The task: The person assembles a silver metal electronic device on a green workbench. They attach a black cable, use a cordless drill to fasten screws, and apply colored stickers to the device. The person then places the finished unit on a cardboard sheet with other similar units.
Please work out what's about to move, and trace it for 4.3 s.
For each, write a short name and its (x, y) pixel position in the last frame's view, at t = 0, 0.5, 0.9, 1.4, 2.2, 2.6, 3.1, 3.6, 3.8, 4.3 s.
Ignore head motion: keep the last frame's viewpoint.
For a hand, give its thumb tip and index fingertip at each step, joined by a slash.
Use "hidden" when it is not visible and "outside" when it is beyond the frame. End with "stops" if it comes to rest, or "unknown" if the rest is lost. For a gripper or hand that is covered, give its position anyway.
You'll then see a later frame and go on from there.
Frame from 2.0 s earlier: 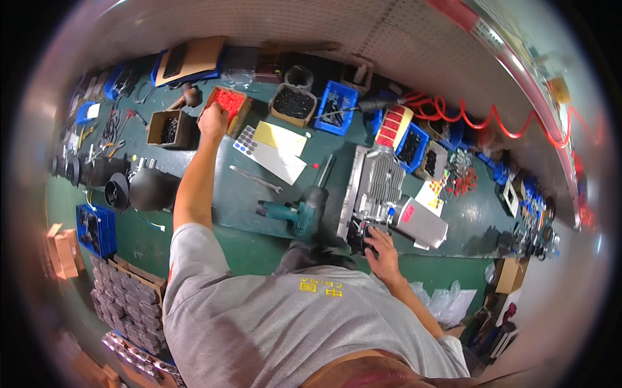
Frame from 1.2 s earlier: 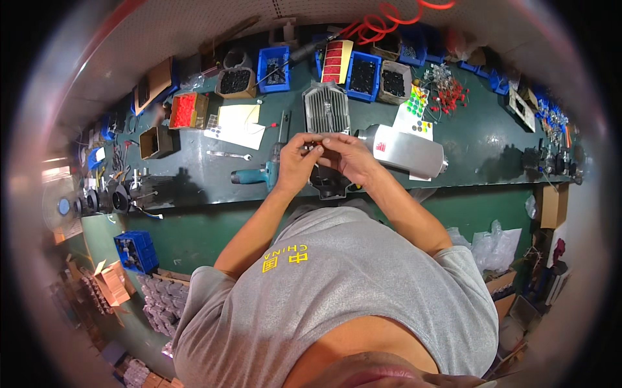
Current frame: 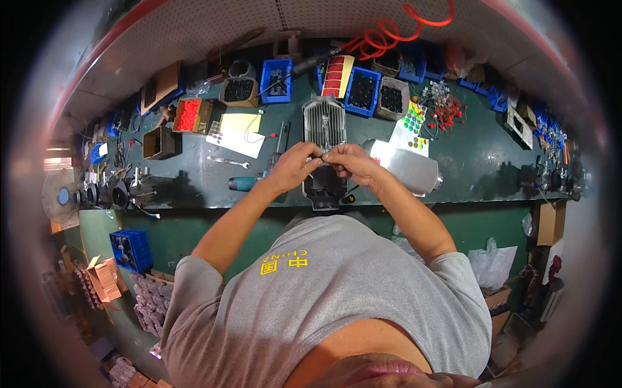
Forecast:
left hand: (318, 161)/(319, 156) (306, 122)/(305, 127) (306, 114)/(305, 117) (305, 115)/(298, 117) (333, 153)/(335, 146) (338, 154)/(338, 150) (339, 144)/(341, 139) (340, 148)/(342, 147) (336, 146)/(340, 147) (343, 141)/(346, 141)
right hand: (325, 157)/(329, 160) (311, 127)/(310, 126) (309, 120)/(310, 118) (335, 107)/(322, 114) (339, 147)/(337, 148) (343, 151)/(339, 151) (343, 143)/(340, 141) (343, 149)/(341, 145) (343, 147)/(340, 143) (346, 141)/(344, 138)

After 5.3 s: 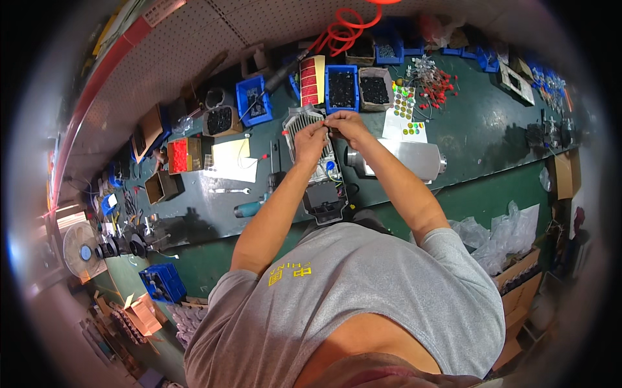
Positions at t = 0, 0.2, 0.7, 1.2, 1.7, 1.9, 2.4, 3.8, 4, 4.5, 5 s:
silver metal cover with red label: (404, 159) (404, 159) (404, 159) (401, 159) (395, 160) (403, 156) (343, 150) (314, 166) stops
left hand: (324, 129)/(327, 124) (318, 134)/(320, 128) (304, 166)/(308, 161) (357, 173)/(353, 156) (360, 155)/(349, 152) (362, 149)/(346, 139) (284, 91)/(278, 82) (301, 93)/(298, 86) (302, 95)/(299, 88) (306, 96)/(304, 97) (294, 91)/(293, 85)
right hand: (326, 120)/(326, 120) (326, 120)/(327, 121) (324, 123)/(329, 121) (410, 159)/(411, 155) (437, 159)/(439, 160) (443, 159)/(443, 161) (398, 186)/(394, 185) (332, 215)/(329, 215) (332, 215)/(329, 214) (327, 218)/(325, 221) (327, 220)/(328, 225)

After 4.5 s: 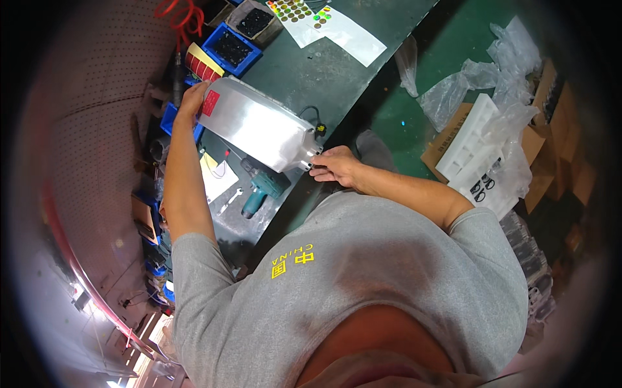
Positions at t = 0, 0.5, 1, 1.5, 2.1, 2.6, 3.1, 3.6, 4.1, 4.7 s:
teal cordless drill: (262, 184) (262, 184) (264, 185) (266, 185) (247, 217) (245, 201) (245, 193) (182, 174) (159, 94) (167, 87)
left hand: (206, 83)/(209, 85) (194, 90)/(192, 87) (270, 195)/(252, 176) (266, 202)/(251, 184) (266, 210)/(259, 213) (261, 193)/(260, 186) (266, 185)/(264, 178) (203, 167)/(205, 169) (174, 106)/(169, 103) (179, 103)/(173, 100)
right hand: (312, 159)/(315, 162) (312, 160)/(320, 164) (341, 118)/(342, 119) (313, 61)/(315, 55) (311, 60)/(311, 56) (247, 71)/(243, 72) (251, 71)/(249, 75) (234, 73)/(229, 77) (234, 81)/(224, 85) (238, 83)/(228, 85)

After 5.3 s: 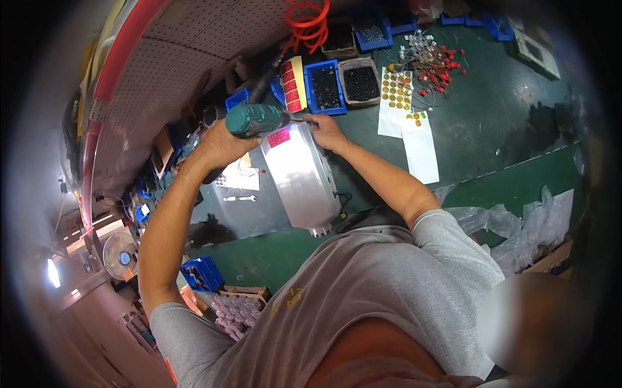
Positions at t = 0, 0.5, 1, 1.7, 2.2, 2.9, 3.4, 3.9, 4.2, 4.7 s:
teal cordless drill: (255, 120) (251, 115) (203, 183) (231, 254) (224, 237) (228, 227) (244, 237) (248, 244) (248, 258) (251, 272)
left hand: (259, 142)/(256, 126) (263, 137)/(259, 124) (223, 186)/(217, 179) (240, 257)/(238, 251) (233, 243)/(232, 237) (239, 233)/(239, 226) (258, 240)/(255, 232) (262, 250)/(259, 240) (262, 267)/(259, 258) (263, 283)/(261, 273)
right hand: (312, 126)/(305, 119) (312, 125)/(306, 117) (270, 122)/(266, 116) (283, 151)/(284, 146) (258, 164)/(258, 161) (302, 126)/(303, 122) (371, 82)/(370, 78) (347, 103)/(348, 101) (329, 205)/(325, 198) (319, 240)/(318, 234)

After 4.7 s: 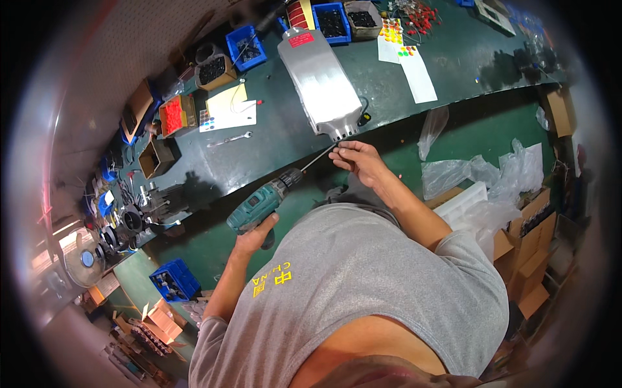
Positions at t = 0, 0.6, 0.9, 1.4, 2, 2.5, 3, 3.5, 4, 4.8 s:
teal cordless drill: (259, 205) (254, 207) (251, 200) (258, 188) (285, 121) (298, 116) (303, 116) (298, 112) (295, 111) (260, 135)
left hand: (276, 217)/(272, 205) (270, 220)/(267, 208) (268, 213)/(265, 200) (272, 200)/(269, 187) (282, 147)/(279, 128) (285, 138)/(282, 123) (288, 141)/(285, 125) (288, 136)/(284, 123) (287, 138)/(286, 120) (270, 160)/(264, 142)
right hand: (343, 149)/(339, 145) (331, 149)/(328, 149) (319, 138)/(314, 142) (314, 139)/(311, 136) (346, 130)/(342, 135) stops

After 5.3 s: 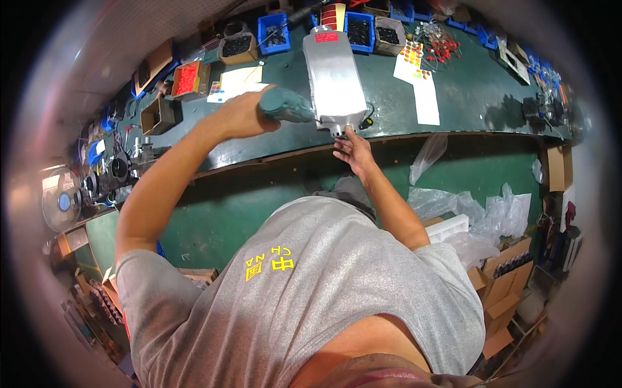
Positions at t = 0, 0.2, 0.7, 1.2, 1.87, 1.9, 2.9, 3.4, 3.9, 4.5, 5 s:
teal cordless drill: (284, 105) (306, 101) (309, 99) (238, 111) (259, 168) (258, 165) (261, 175) (245, 184) (234, 199) (234, 193) (205, 181)
left hand: (277, 124)/(281, 105) (290, 114)/(302, 93) (288, 115)/(294, 102) (243, 134)/(241, 114) (272, 178)/(275, 166) (272, 178)/(275, 166) (273, 186)/(270, 187) (260, 193)/(257, 182) (248, 201)/(247, 200) (248, 194)/(244, 190) (220, 184)/(220, 181)
right hand: (348, 129)/(344, 134) (347, 129)/(344, 135) (346, 128)/(343, 135) (349, 128)/(345, 134) (335, 132)/(361, 126) (335, 131)/(361, 125) (341, 126)/(339, 129) (306, 138)/(308, 138) (271, 68)/(270, 67) (269, 66)/(268, 63) (273, 84)/(272, 77)

